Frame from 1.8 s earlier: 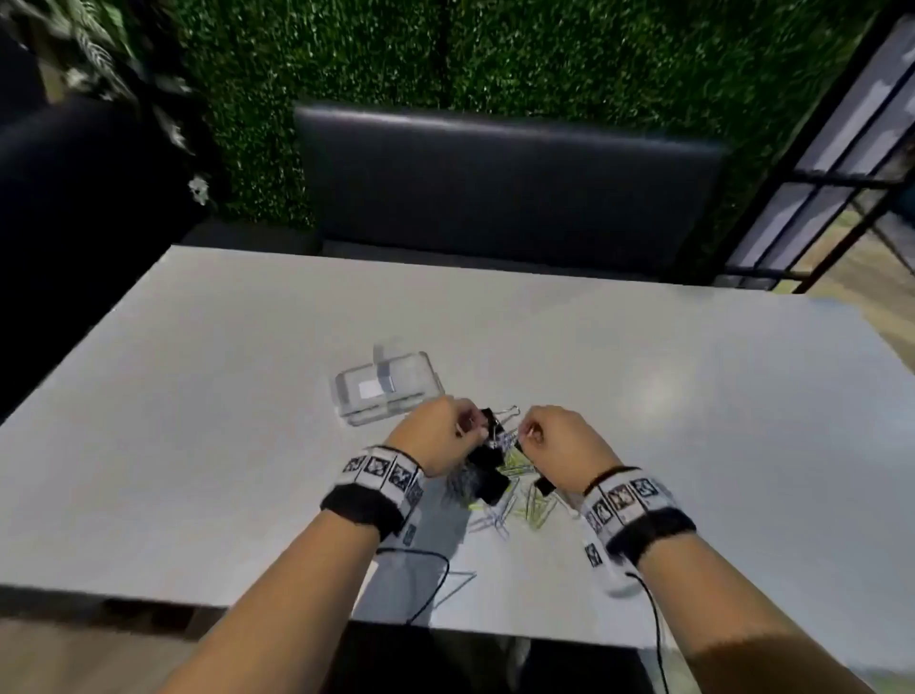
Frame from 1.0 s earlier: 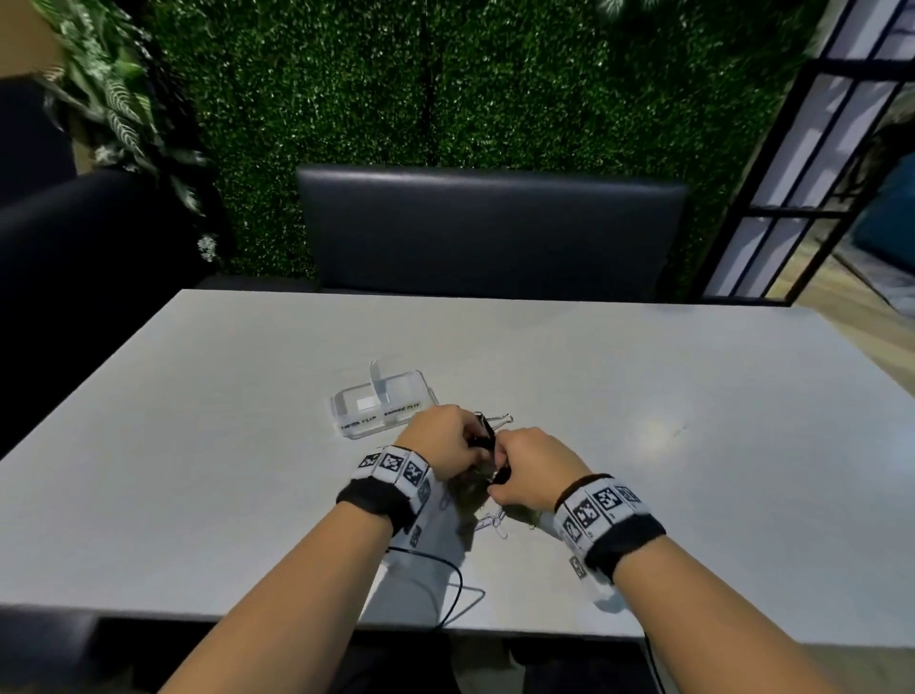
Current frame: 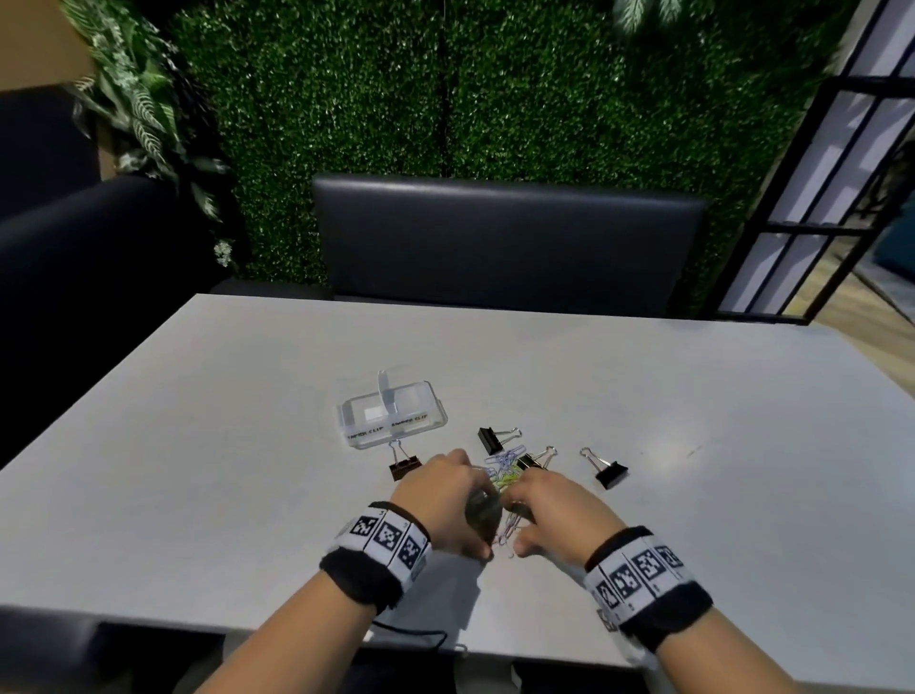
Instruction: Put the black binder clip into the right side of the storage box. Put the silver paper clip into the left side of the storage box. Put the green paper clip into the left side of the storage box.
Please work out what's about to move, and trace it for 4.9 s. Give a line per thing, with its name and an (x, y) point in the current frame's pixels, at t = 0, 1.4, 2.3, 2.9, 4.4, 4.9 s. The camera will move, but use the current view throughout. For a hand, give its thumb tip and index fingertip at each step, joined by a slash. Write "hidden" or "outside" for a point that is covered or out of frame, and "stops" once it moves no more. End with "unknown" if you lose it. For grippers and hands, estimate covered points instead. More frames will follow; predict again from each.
silver paper clips: hidden (480, 425) (362, 342) hidden hidden hidden
silver paper clip: hidden (440, 429) (360, 383) hidden hidden hidden
left hand: (488, 555)/(493, 492) (438, 436)/(437, 431) (355, 375)/(358, 370) (380, 384)/(382, 382) (475, 502)/(475, 493) (432, 423)/(426, 421)
right hand: (515, 542)/(504, 506) (486, 427)/(487, 431) (366, 345)/(364, 350) (417, 374)/(414, 376) (522, 492)/(524, 500) (474, 414)/(476, 415)

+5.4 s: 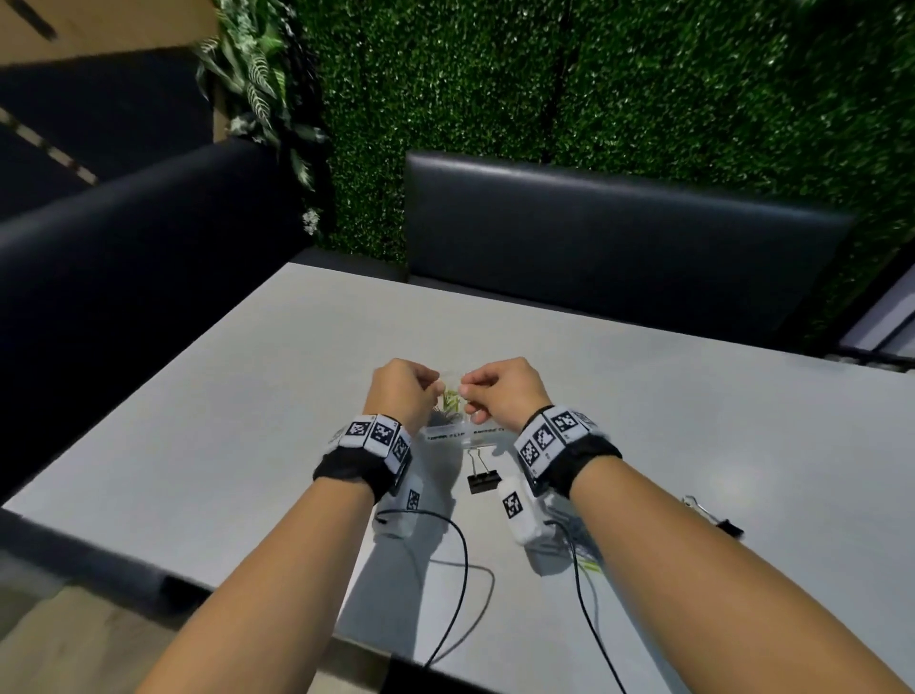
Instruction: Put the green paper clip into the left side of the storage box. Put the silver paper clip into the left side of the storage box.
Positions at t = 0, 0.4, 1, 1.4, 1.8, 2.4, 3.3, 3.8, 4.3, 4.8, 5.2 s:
black binder clip: (582, 470) (582, 470) (584, 473) (557, 461) (572, 472) stops
black binder clip: (631, 509) (631, 509) (627, 504) (629, 505) (675, 474) (684, 483) stops
left hand: (443, 383)/(438, 382) (545, 437)/(542, 430) (587, 484)/(590, 471) (546, 467)/(550, 445) (584, 490)/(575, 468) (588, 545)/(596, 518) (507, 421)/(504, 414) (431, 364)/(429, 378) (573, 480)/(581, 478) (586, 562)/(581, 499) (579, 514)/(584, 505)
right hand: (464, 392)/(463, 390) (613, 423)/(607, 421) (647, 518)/(614, 490) (619, 516)/(630, 503) (664, 485)/(682, 482) (609, 547)/(613, 511) (565, 427)/(566, 433) (455, 403)/(458, 408) (640, 482)/(614, 478) (624, 537)/(623, 503) (621, 518)/(623, 524)

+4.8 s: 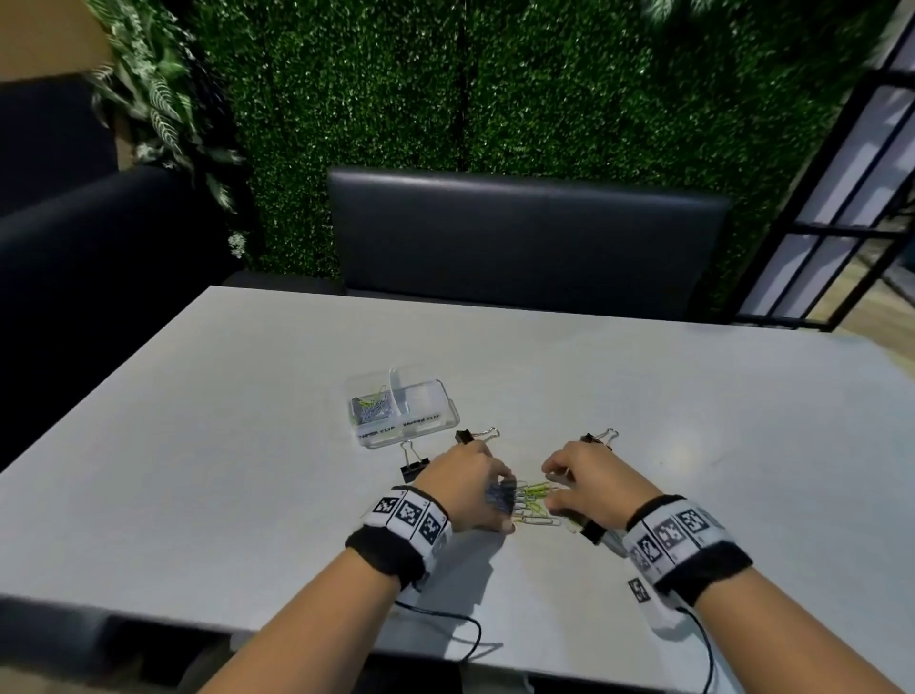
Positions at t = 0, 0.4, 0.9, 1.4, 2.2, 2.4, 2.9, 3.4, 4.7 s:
silver paper clips: hidden (514, 483) (495, 441) (371, 381) hidden hidden hidden hidden hidden
green paper clip: hidden (530, 488) (528, 432) (384, 379) hidden hidden hidden hidden hidden
left hand: (511, 526)/(507, 472) (504, 485)/(509, 477) (492, 454)/(485, 447) (369, 388)/(363, 385) (476, 523)/(484, 480) (497, 518)/(498, 480) (507, 505)/(508, 485) (503, 491)/(505, 491) (504, 488)/(495, 466)
right hand: (543, 498)/(543, 470) (542, 483)/(544, 488) (535, 437)/(536, 443) (390, 385)/(396, 397) (581, 526)/(566, 486) (574, 504)/(550, 485) (549, 505)/(550, 486) (557, 487)/(565, 496) (547, 458)/(544, 452)

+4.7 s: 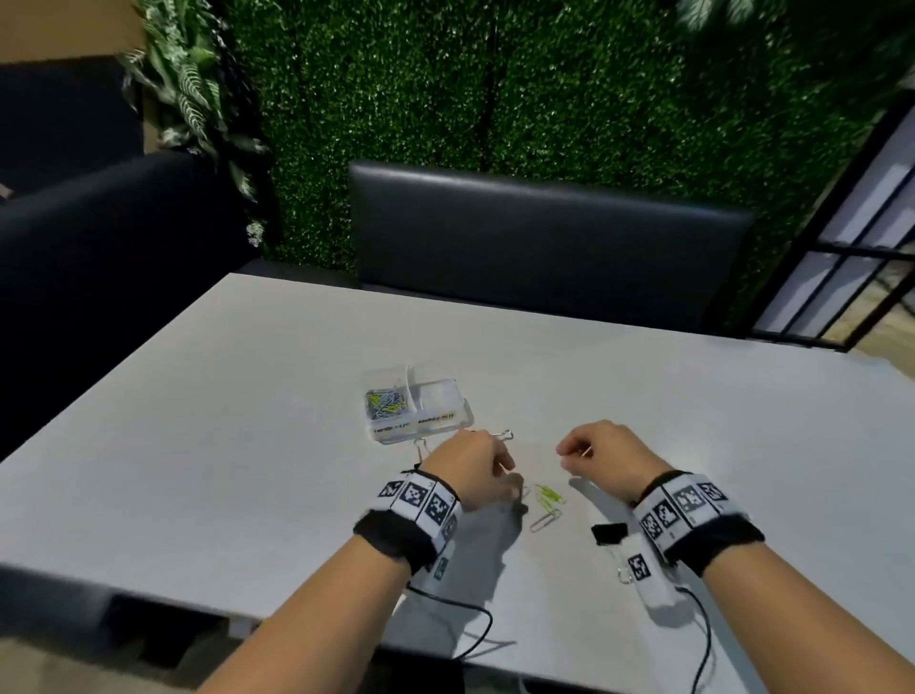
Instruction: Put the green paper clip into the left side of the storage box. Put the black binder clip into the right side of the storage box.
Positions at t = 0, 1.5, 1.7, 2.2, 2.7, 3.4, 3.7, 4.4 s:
black binder clip: (429, 466) (429, 466) (429, 466) (429, 466) (439, 465) (431, 376) (427, 402) (427, 402)
black binder clip: (482, 440) (482, 440) (482, 440) (482, 440) (482, 442) (470, 376) (458, 378) (433, 381)
silver paper clip: (543, 521) (491, 460) (403, 391) hidden hidden hidden hidden hidden
green paper clip: (549, 495) (534, 443) (462, 392) hidden hidden hidden hidden hidden
left hand: (520, 491)/(510, 469) (485, 469)/(483, 469) (402, 393)/(396, 398) (395, 383)/(390, 387) (438, 478)/(445, 459) (436, 383)/(431, 363) (425, 382)/(427, 370) (634, 560)/(628, 518)
right hand: (563, 463)/(560, 458) (532, 430)/(525, 429) (462, 399)/(458, 393) (433, 361)/(428, 364) (496, 462)/(468, 428) (464, 388)/(469, 360) (443, 381)/(452, 358) (633, 499)/(645, 472)

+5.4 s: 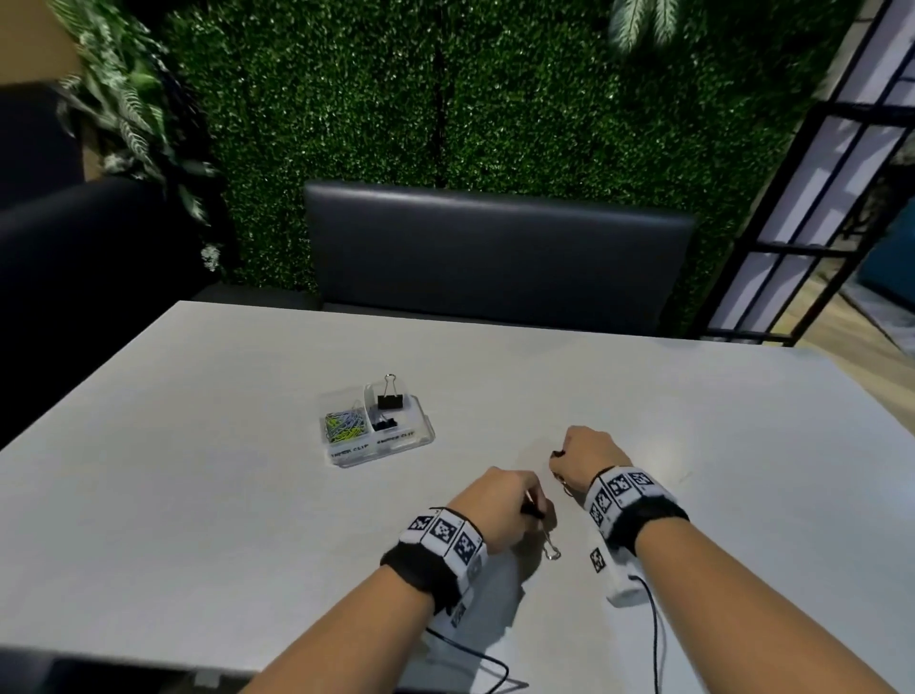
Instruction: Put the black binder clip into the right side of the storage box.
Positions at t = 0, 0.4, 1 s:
black binder clip: (513, 422) (472, 392) hidden
black binder clip: (558, 455) (460, 396) hidden
black binder clip: (532, 508) (384, 366) hidden
left hand: (529, 518)/(538, 508) (396, 371)/(389, 365) (332, 385)/(337, 385)
right hand: (561, 460)/(569, 455) (459, 404)/(467, 396) (397, 372)/(407, 363)

